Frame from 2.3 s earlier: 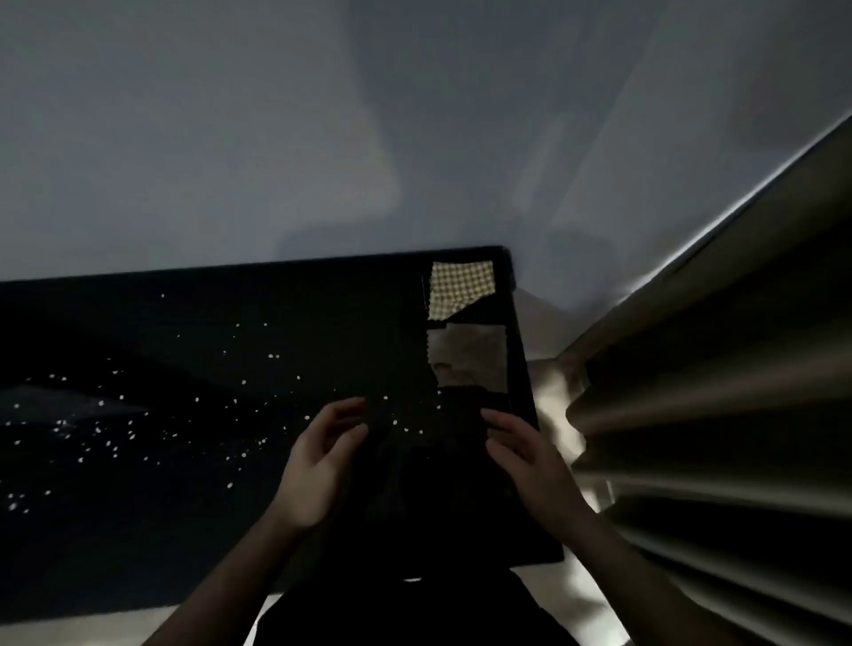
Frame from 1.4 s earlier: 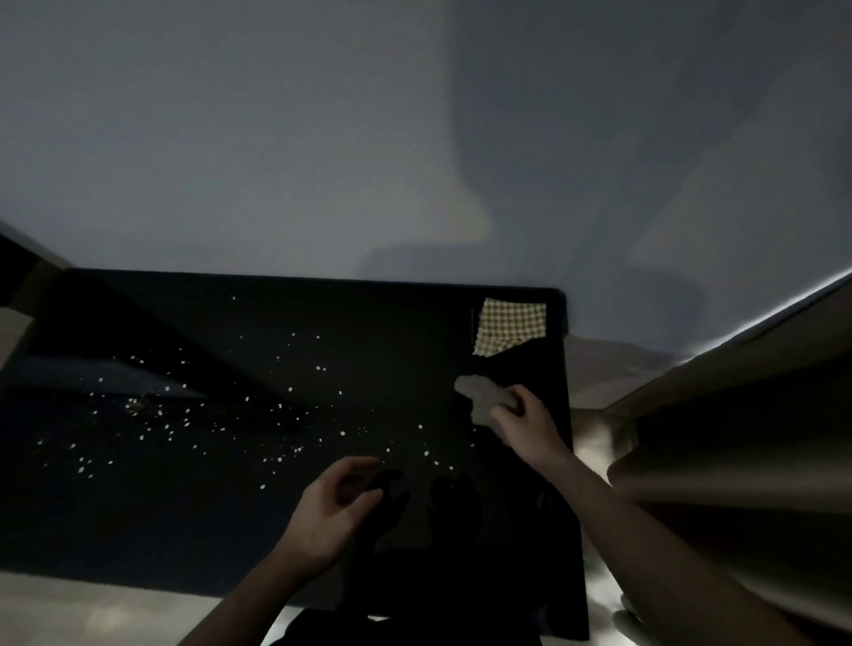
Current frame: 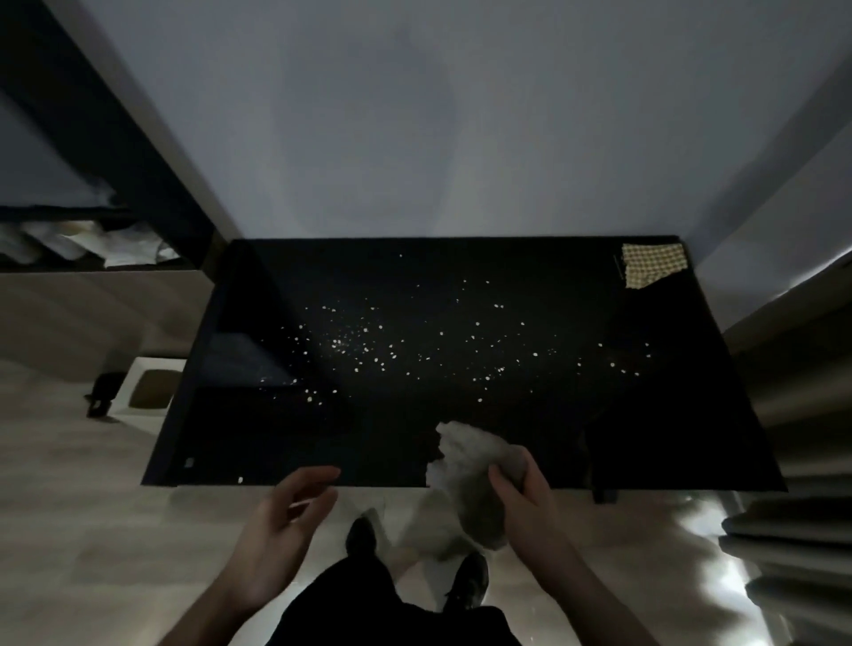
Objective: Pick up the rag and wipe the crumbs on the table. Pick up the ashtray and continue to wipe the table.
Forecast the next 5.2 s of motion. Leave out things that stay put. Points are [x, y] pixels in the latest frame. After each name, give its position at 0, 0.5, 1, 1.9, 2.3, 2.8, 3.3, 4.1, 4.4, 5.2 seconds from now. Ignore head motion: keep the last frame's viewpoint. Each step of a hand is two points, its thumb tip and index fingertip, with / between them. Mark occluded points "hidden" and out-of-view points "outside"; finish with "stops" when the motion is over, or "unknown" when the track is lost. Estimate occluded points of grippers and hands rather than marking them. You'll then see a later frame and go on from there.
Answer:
gray rag: [473, 477] [331, 479] [212, 422] [146, 321] [189, 335] [192, 335] [193, 341] [176, 395] [262, 422] [279, 431]
black square ashtray: hidden [200, 405] [200, 405] [200, 405] [200, 405] [181, 410] [159, 417] [70, 447] [76, 471] [96, 535]
left hand: [333, 492]/[343, 473] [175, 444]/[189, 433] [87, 429]/[102, 415] [119, 383]/[125, 390] [175, 423]/[170, 420] unknown
right hand: [492, 467]/[484, 457] [360, 474]/[353, 464] [247, 418]/[239, 414] [171, 333]/[169, 323] [176, 354]/[204, 328] [182, 355]/[202, 326] [186, 366]/[204, 337] [195, 405]/[223, 394] [240, 451]/[279, 417] [269, 443]/[295, 417]

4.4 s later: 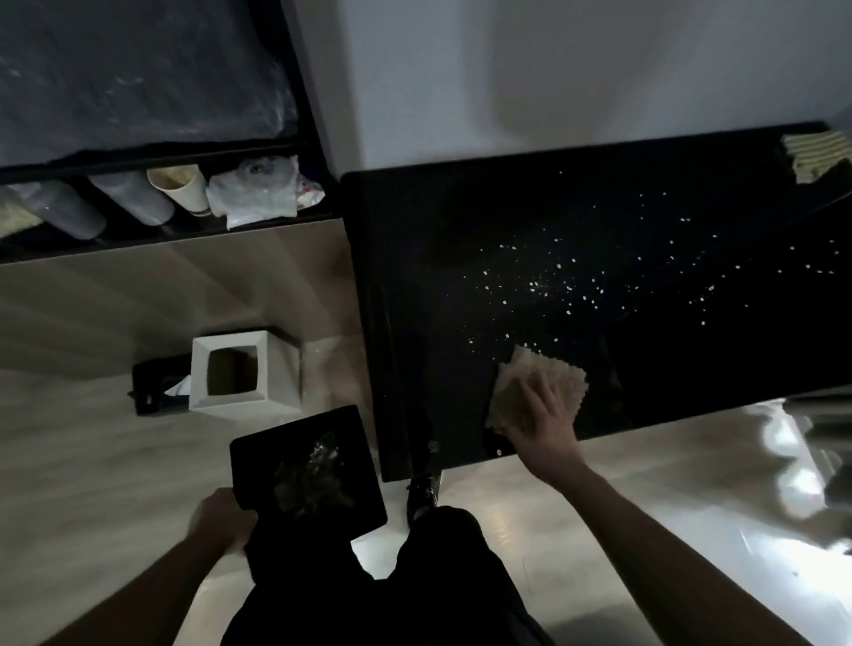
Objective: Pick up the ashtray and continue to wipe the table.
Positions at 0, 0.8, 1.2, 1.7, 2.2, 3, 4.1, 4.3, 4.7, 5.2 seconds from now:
gray rag: [537, 389] [537, 392] [526, 405] [500, 445] [582, 351] [519, 421] [470, 265] [470, 274] [482, 341] [501, 476]
black square ashtray: [309, 485] [345, 543] [388, 571] [456, 543] [500, 521] [492, 520] [505, 511] [505, 507] [506, 508] [503, 524]
left hand: [245, 520]/[246, 528] [288, 576]/[290, 582] [329, 588]/[329, 589] [401, 580]/[399, 579] [452, 569]/[449, 564] [442, 562]/[445, 555] [456, 550]/[461, 551] [457, 545]/[458, 545] [458, 546]/[459, 543] [452, 558]/[449, 556]
right hand: [504, 424]/[523, 379] [510, 408]/[531, 376] [507, 424]/[514, 390] [497, 475]/[484, 435] [585, 364]/[570, 345] [523, 454]/[505, 412] [486, 279]/[472, 248] [462, 300]/[456, 264] [478, 373]/[464, 340] [521, 496]/[491, 478]

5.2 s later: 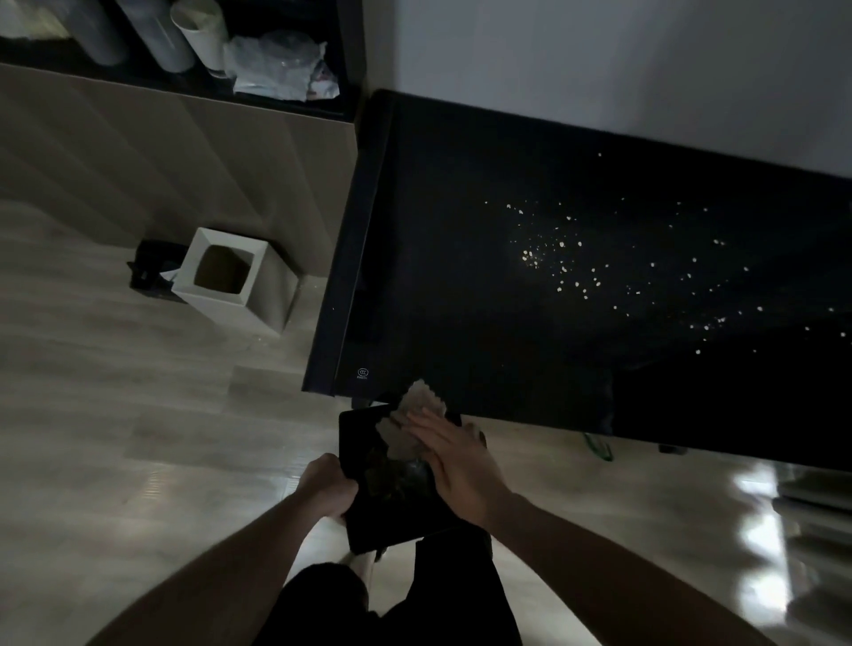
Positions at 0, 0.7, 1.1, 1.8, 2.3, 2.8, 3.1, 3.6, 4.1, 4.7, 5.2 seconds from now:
gray rag: [415, 421] [531, 182] [500, 198] [392, 414] [350, 280] [403, 467] [511, 392] [621, 256] [570, 308] [524, 440] [599, 229]
black square ashtray: [406, 477] [422, 460] [419, 452] [395, 469] [380, 474] [389, 478] [419, 483] [457, 474] [480, 479] [484, 486] [491, 481]
left hand: [343, 490]/[343, 491] [361, 478]/[361, 479] [362, 472]/[358, 475] [336, 486]/[337, 489] [315, 492]/[327, 497] [324, 499]/[334, 503] [356, 496]/[359, 501] [398, 492]/[400, 497] [424, 499]/[425, 507] [433, 503]/[438, 506] [430, 501]/[435, 504]
right hand: [427, 446]/[405, 420] [538, 198]/[542, 178] [482, 210]/[484, 188] [397, 437]/[375, 412] [354, 298]/[343, 274] [421, 483]/[389, 460] [530, 413]/[512, 379] [624, 270]/[621, 253] [557, 335]/[550, 303] [540, 456]/[522, 422] [610, 251]/[605, 223]

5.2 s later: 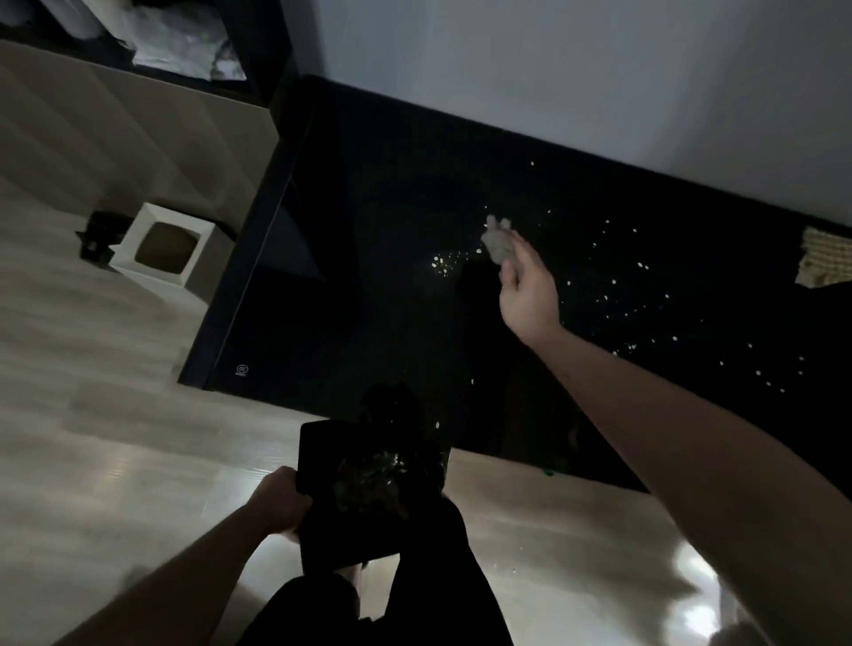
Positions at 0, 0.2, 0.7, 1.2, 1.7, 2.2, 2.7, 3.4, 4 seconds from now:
gray rag: [499, 241] [503, 213] [425, 298] [367, 440] [531, 323] [472, 398] [491, 381] [562, 289] [391, 470]
black square ashtray: [369, 491] [370, 482] [373, 477] [375, 490] [384, 491] [391, 488] [394, 491] [397, 500] [390, 498]
left hand: [299, 507]/[301, 511] [301, 499]/[298, 503] [311, 496]/[310, 499] [315, 503]/[314, 510] [312, 501]/[325, 504] [321, 503]/[329, 505] [327, 503]/[331, 507] [333, 513]/[330, 519] [320, 517]/[325, 522]
right hand: [508, 265]/[507, 235] [497, 223]/[497, 201] [417, 327]/[406, 298] [377, 463]/[360, 433] [521, 341]/[522, 310] [462, 435]/[461, 389] [504, 410]/[506, 364] [547, 315]/[551, 282] [417, 499]/[390, 458]

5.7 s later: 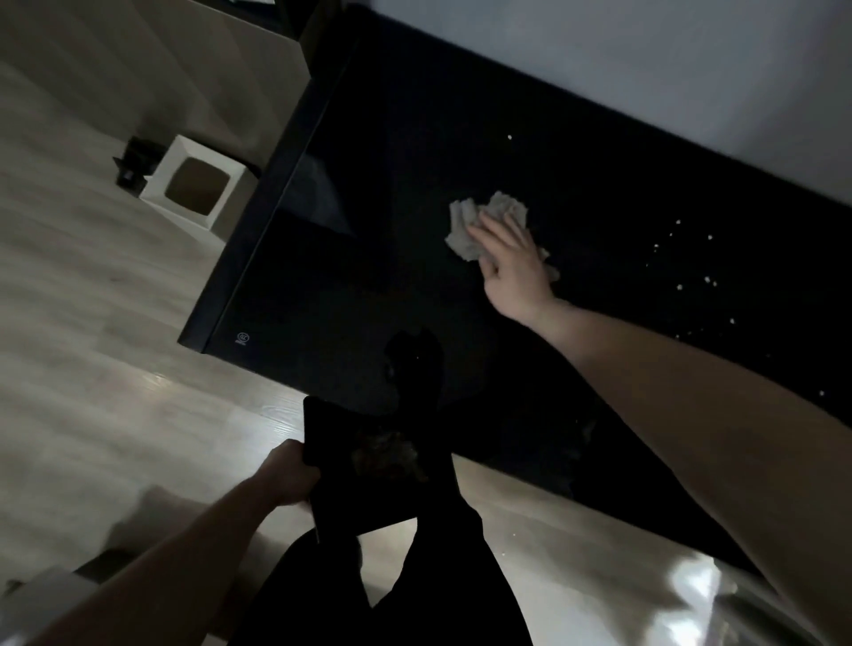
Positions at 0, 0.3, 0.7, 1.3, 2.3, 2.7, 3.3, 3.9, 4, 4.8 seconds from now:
gray rag: [490, 230] [419, 372] [397, 400] [524, 121] [424, 499] [659, 414] [670, 378] [566, 522] [623, 489] [678, 338]
black square ashtray: [381, 464] [375, 482] [362, 487] [375, 465] [387, 509] [428, 529] [498, 540] [523, 551] [526, 553] [523, 547]
left hand: [314, 474]/[310, 476] [308, 490]/[305, 497] [291, 495]/[289, 500] [306, 476]/[299, 481] [316, 511]/[319, 508] [357, 524]/[359, 529] [433, 557]/[431, 557] [462, 562]/[459, 549] [459, 557]/[465, 555] [453, 545]/[459, 546]
right hand: [488, 261]/[473, 227] [426, 394]/[402, 368] [428, 422]/[406, 388] [505, 140]/[515, 110] [447, 520]/[431, 487] [669, 441]/[679, 400] [643, 409]/[650, 368] [595, 550]/[575, 518] [647, 519]/[638, 481] [655, 361]/[659, 322]

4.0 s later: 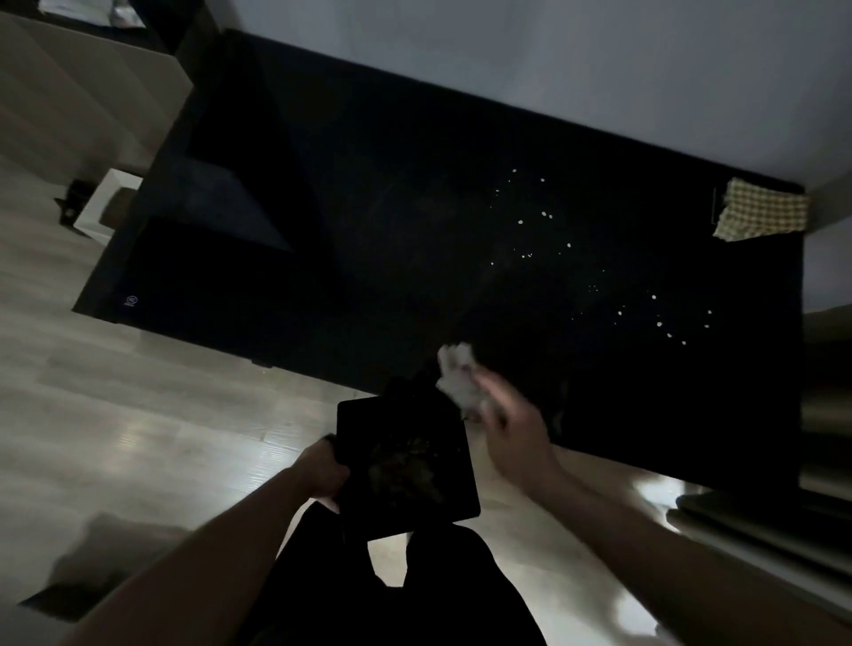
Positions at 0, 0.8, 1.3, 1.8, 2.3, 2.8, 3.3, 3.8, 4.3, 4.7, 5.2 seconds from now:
gray rag: [461, 377] [515, 259] [405, 425] [559, 204] [550, 167] [455, 250] [393, 403] [420, 214] [417, 240] [419, 399] [580, 294]
black square ashtray: [405, 465] [403, 461] [404, 461] [404, 456] [401, 451] [401, 451] [400, 457] [398, 458] [402, 462] [409, 464] [421, 472]
left hand: [341, 475]/[343, 470] [338, 467]/[336, 460] [338, 461]/[342, 468] [334, 460]/[337, 457] [336, 458]/[328, 454] [339, 451]/[335, 444] [335, 460]/[328, 455] [336, 463]/[330, 461] [338, 469]/[333, 466] [346, 471]/[339, 469] [355, 473]/[354, 476]
right hand: [484, 400]/[471, 367] [500, 281]/[501, 249] [428, 442]/[403, 415] [564, 232]/[567, 198] [542, 193]/[543, 156] [460, 275]/[439, 247] [411, 418]/[381, 403] [444, 238]/[431, 209] [419, 264]/[404, 235] [431, 413]/[405, 400] [592, 318]/[591, 288]

